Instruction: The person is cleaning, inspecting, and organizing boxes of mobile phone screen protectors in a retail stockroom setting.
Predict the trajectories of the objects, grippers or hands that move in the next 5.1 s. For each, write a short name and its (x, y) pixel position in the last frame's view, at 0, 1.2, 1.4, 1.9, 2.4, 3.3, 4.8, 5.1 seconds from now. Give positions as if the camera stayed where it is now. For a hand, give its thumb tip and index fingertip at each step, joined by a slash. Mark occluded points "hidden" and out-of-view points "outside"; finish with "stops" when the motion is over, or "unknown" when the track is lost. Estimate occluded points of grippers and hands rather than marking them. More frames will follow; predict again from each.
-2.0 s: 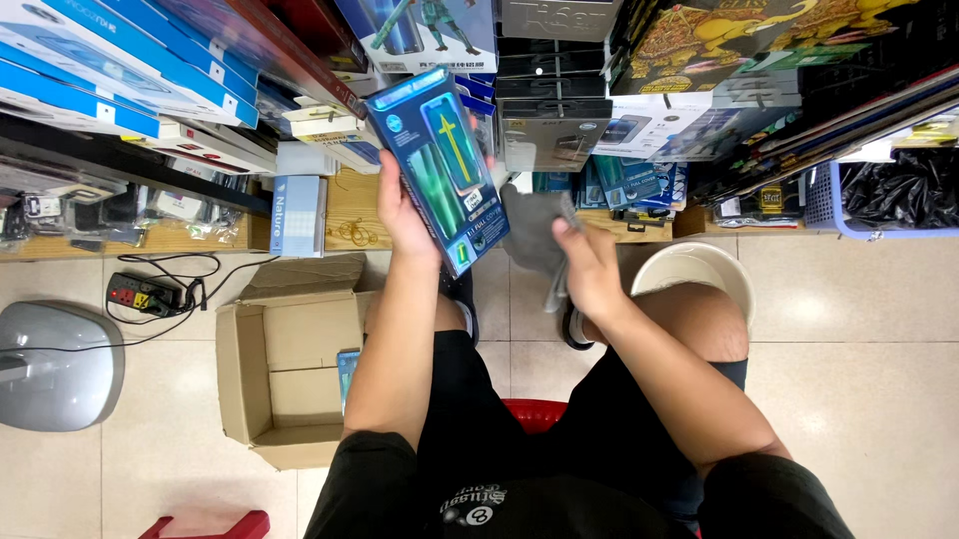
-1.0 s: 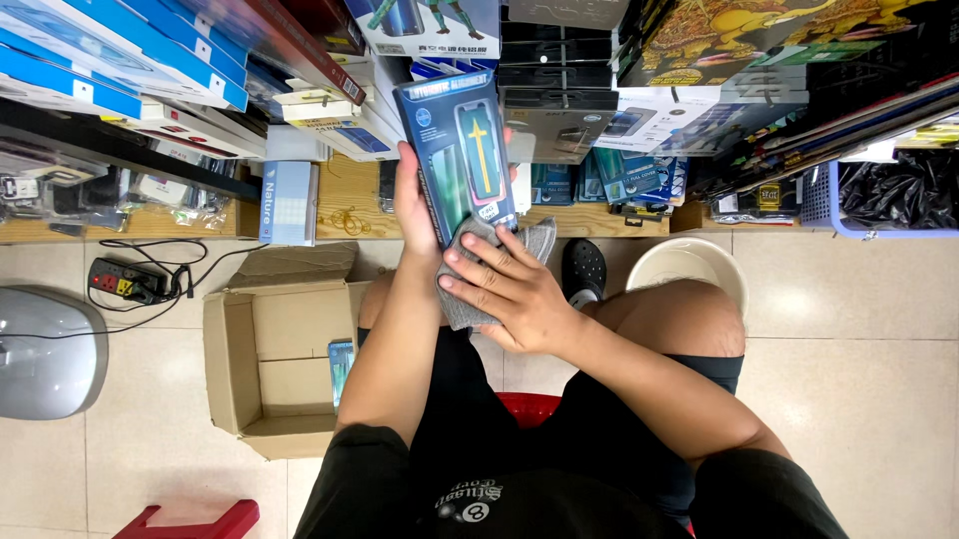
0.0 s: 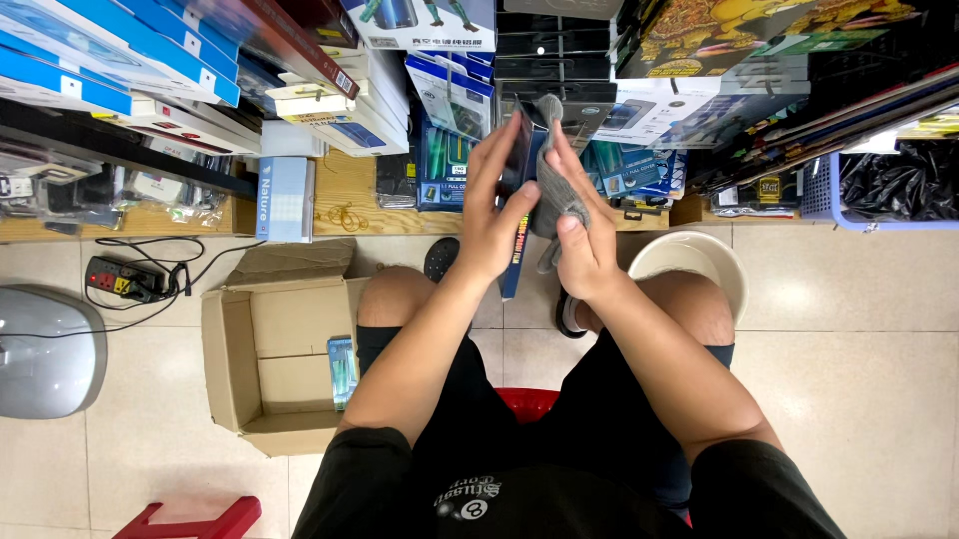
blue screen protector box: (518, 202) (424, 171) (411, 172) (489, 200) (522, 210) (499, 192) (435, 187) (404, 189)
grey cleaning cloth: (554, 183) (479, 220) (495, 232) (567, 179) (582, 166) (553, 183) (538, 203) (506, 253)
left hand: (536, 186)/(514, 118) (382, 128)/(370, 120) (356, 124)/(362, 120) (428, 119)/(467, 113) (457, 159)/(489, 152) (433, 152)/(463, 158) (367, 246)/(381, 142) (351, 254)/(342, 151)
right hand: (567, 210)/(550, 148) (492, 263)/(464, 230) (512, 265)/(480, 245) (604, 157)/(576, 177) (583, 175)/(569, 136) (550, 198)/(552, 147) (553, 203)/(530, 183) (537, 235)/(505, 220)

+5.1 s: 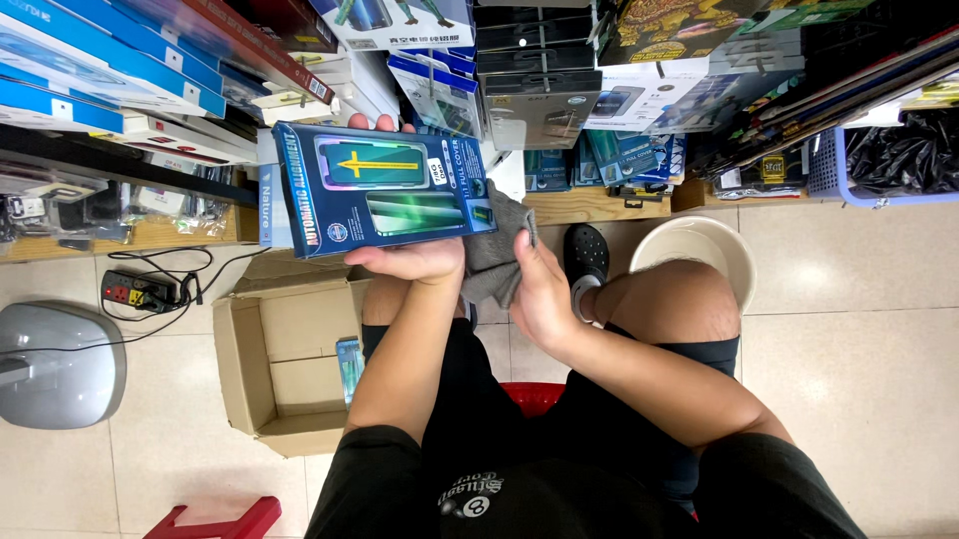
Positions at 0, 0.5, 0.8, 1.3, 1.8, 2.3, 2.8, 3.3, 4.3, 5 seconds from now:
blue screen protector box: (390, 189) (422, 221) (386, 206) (514, 187) (534, 235) (552, 231) (529, 210) (528, 230) (515, 245) (475, 184)
grey cleaning cloth: (496, 247) (522, 209) (496, 254) (566, 217) (578, 198) (593, 166) (608, 180) (557, 144) (531, 169) (480, 268)
left hand: (339, 256)/(326, 154) (408, 303)/(375, 181) (416, 274)/(344, 171) (527, 278)/(524, 156) (545, 300)/(565, 186) (545, 292)/(571, 183) (492, 159)/(475, 138) (509, 182)/(535, 150) (454, 158)/(523, 156) (422, 142)/(503, 121)
right hand: (526, 228)/(494, 215) (533, 191)/(503, 189) (515, 217)/(493, 226) (574, 293)/(536, 254) (595, 276)/(554, 214) (606, 215)/(576, 166) (637, 149)/(607, 165) (540, 206)/(530, 145) (495, 242)/(494, 165) (486, 328)/(438, 290)

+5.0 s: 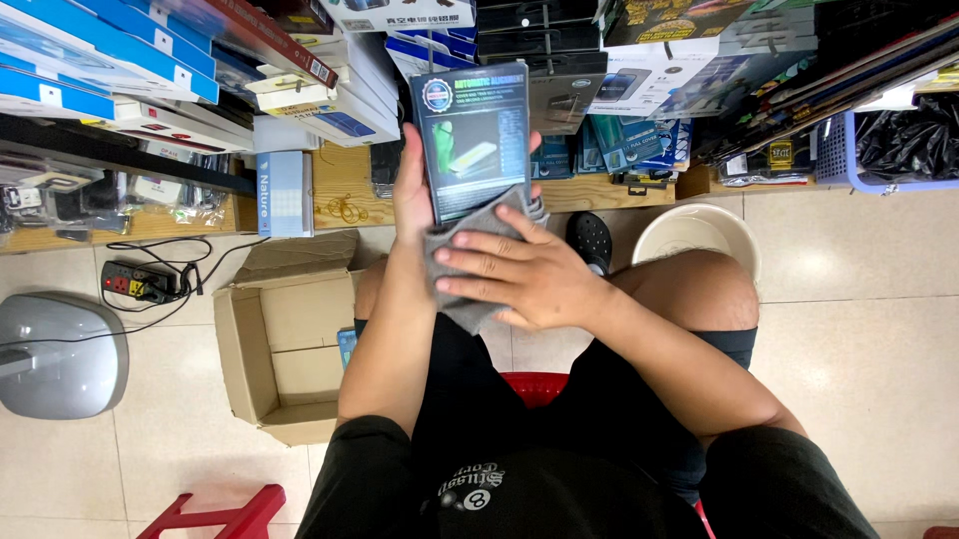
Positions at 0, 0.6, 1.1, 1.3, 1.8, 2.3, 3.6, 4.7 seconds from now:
blue screen protector box: (474, 172) (514, 214) (466, 170) (452, 160) (477, 176) (512, 209) (404, 143) (472, 164)
grey cleaning cloth: (479, 258) (562, 138) (477, 257) (493, 249) (516, 189) (540, 146) (503, 213) (458, 230)
left hand: (419, 128)/(502, 106) (488, 171)/(530, 147) (401, 133)/(481, 124) (389, 118)/(475, 103) (427, 133)/(495, 122) (483, 153)/(535, 148) (339, 138)/(386, 90) (416, 121)/(488, 124)
right hand: (485, 319)/(436, 280) (544, 204)/(535, 132) (488, 325)/(435, 285) (509, 315)/(458, 280) (514, 234)/(492, 189) (522, 192)/(516, 136) (506, 247)/(487, 213) (478, 316)/(438, 267)

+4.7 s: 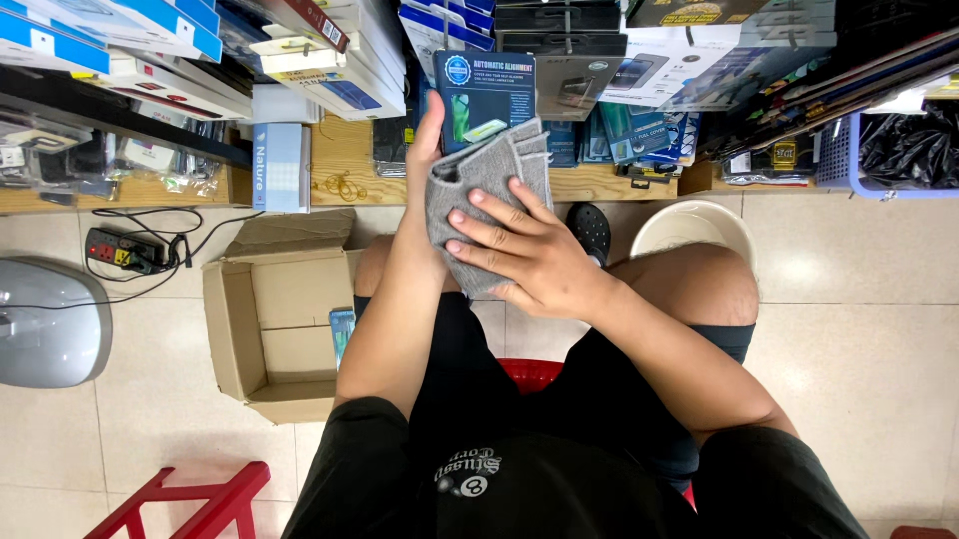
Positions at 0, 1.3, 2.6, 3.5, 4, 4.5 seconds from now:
blue screen protector box: (487, 142) (494, 154) (477, 142) (463, 146) (523, 193) (551, 133)
grey cleaning cloth: (484, 202) (665, 144) (707, 119) stops
left hand: (433, 93)/(506, 101) (449, 96)/(489, 90) (401, 98)/(488, 53) (420, 154)/(470, 71) (510, 192)/(548, 144) (576, 174)/(515, 73)
right hand: (488, 297)/(448, 245) (699, 126)/(674, 127) (596, 166)/(602, 116) (480, 229)/(474, 178) (592, 147)/(585, 130) (595, 124)/(586, 128)

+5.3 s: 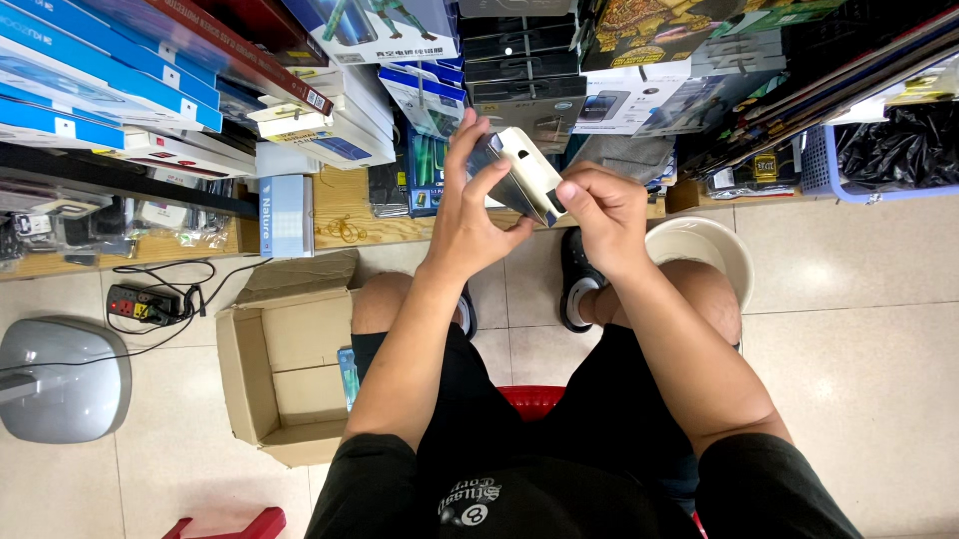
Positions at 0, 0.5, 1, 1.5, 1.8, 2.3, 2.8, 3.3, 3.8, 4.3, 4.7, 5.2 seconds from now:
blue screen protector box: (515, 180) (507, 179) (502, 174) (491, 167) (487, 170) (493, 166) (510, 171) (506, 176) (524, 185) (532, 192) (528, 196) (530, 201)
left hand: (535, 206)/(510, 162) (515, 209)/(507, 157) (526, 205)/(490, 135) (527, 192)/(475, 146) (520, 193)/(472, 151) (527, 191)/(474, 137) (535, 202)/(494, 132) (530, 205)/(487, 125) (540, 225)/(554, 158) (541, 223)/(535, 150) (529, 231)/(524, 143) (528, 234)/(521, 144)
right hand: (559, 180)/(554, 200) (549, 202)/(520, 203) (525, 218)/(525, 227) (521, 215)/(514, 212) (506, 228)/(520, 196) (515, 213)/(525, 195) (532, 191)/(533, 196) (527, 199)/(520, 176) (556, 186)/(522, 171) (549, 198)/(525, 153) (546, 229)/(523, 149) (532, 260)/(527, 154)

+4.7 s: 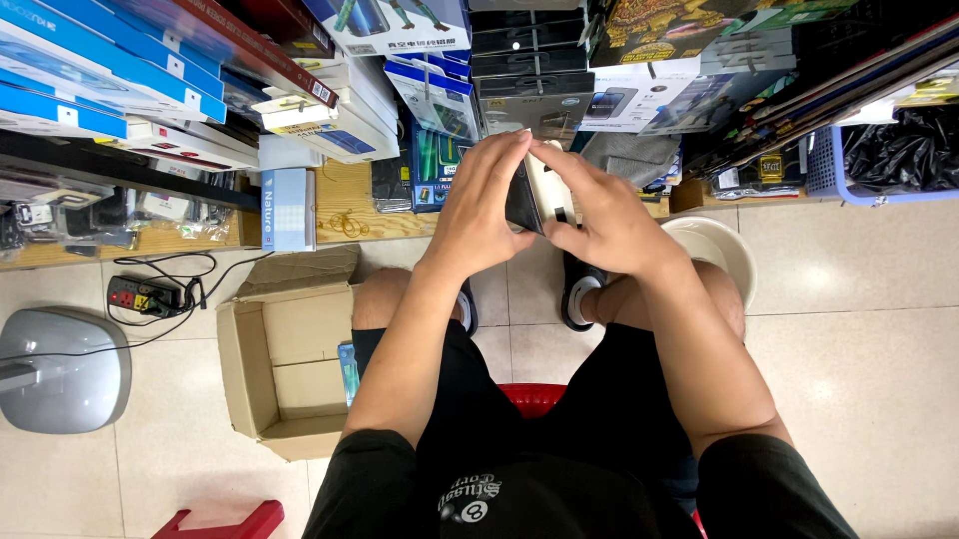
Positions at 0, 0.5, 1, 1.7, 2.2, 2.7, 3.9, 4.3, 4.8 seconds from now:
blue screen protector box: (535, 190) (536, 195) (527, 181) (545, 208) (522, 196) (519, 207) (485, 242) (480, 252) (469, 244)
grey cleaning cloth: (632, 156) (632, 156) (632, 156) (632, 156) (632, 156) (683, 173) (469, 197) (483, 218) (482, 218)
left hand: (534, 226)/(532, 136) (534, 228)/(529, 137) (538, 210)/(505, 130) (521, 182)/(529, 172) (506, 173)/(501, 185) (489, 169)/(493, 196) (461, 169)/(479, 199) (450, 154)/(462, 214) (445, 150)/(463, 206)
right hand: (552, 224)/(532, 142) (537, 254)/(534, 147) (560, 196)/(550, 148) (590, 140)/(578, 112) (657, 149)/(669, 168) (720, 167)/(723, 161) (527, 225)/(511, 220) (532, 233)/(501, 212) (530, 239)/(505, 232)

